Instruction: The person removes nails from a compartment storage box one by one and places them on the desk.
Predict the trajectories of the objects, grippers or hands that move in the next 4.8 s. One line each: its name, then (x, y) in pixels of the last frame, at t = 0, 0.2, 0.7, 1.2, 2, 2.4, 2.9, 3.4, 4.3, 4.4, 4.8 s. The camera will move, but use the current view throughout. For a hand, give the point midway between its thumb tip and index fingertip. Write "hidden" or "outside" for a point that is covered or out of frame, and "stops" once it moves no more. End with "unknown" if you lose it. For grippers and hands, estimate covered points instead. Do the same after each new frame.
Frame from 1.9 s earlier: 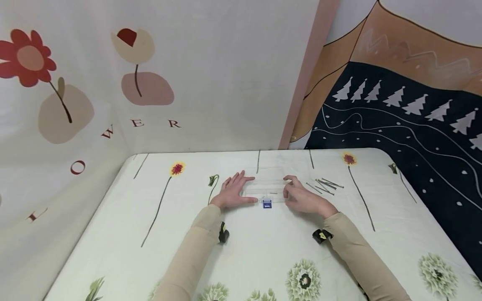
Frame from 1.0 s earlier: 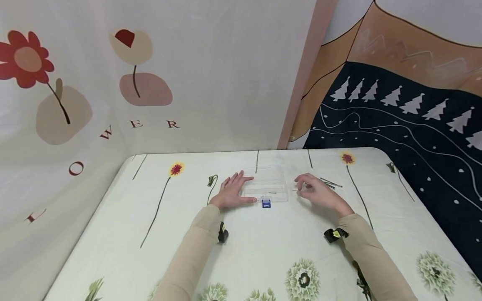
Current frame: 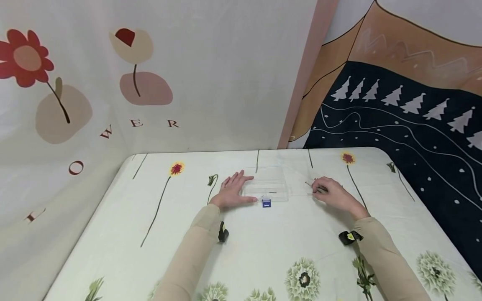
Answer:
right hand: (307, 194) (309, 195) (311, 194) (294, 192) (270, 196) (268, 199) (269, 199) (272, 198) (276, 198) (275, 199) (275, 202)

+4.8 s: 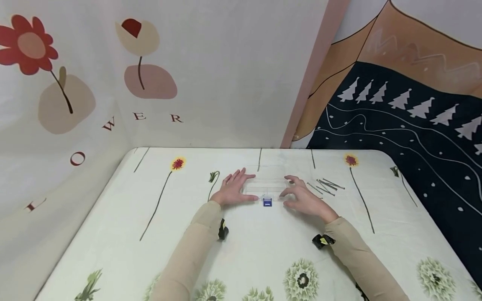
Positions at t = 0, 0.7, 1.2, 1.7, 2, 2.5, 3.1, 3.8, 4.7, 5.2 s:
small metal nail: (280, 196) (279, 197) (280, 196) (280, 197) (281, 196) (281, 196) (289, 192) (314, 190) (314, 199) hidden
right hand: (277, 202) (275, 201) (275, 200) (276, 199) (275, 199) (275, 198) (284, 194) (307, 191) (308, 192) (294, 190)

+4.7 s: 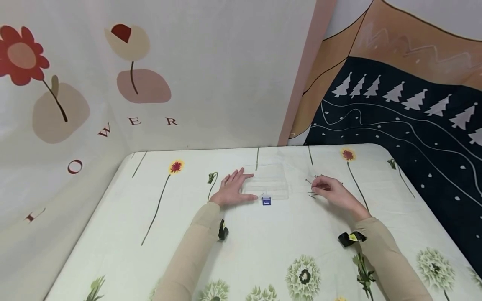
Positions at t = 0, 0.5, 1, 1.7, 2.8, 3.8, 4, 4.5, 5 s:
right hand: (306, 189) (292, 187) (275, 187) (256, 196) (253, 202) stops

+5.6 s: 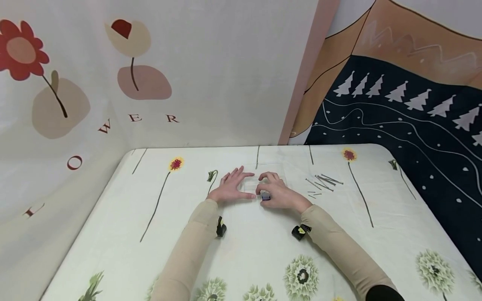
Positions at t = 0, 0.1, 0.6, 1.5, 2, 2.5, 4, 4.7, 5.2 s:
small metal nail: (258, 195) (258, 195) (257, 195) (258, 195) (257, 195) (253, 194) (253, 194) (247, 195) (246, 196)
right hand: (253, 200) (253, 200) (253, 199) (255, 199) (253, 199) (250, 199) (249, 198) (241, 195) (240, 197)

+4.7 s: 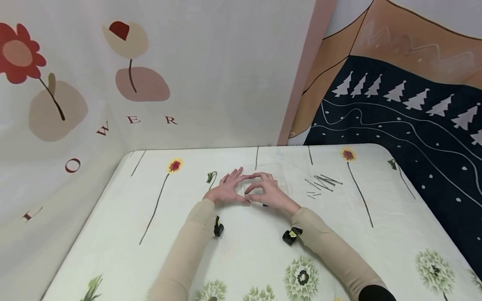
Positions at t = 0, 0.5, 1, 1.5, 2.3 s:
small metal nail: (246, 196) (246, 197) (246, 197) (258, 189) hidden
right hand: (240, 197) (239, 198) (240, 198) (252, 190) unknown

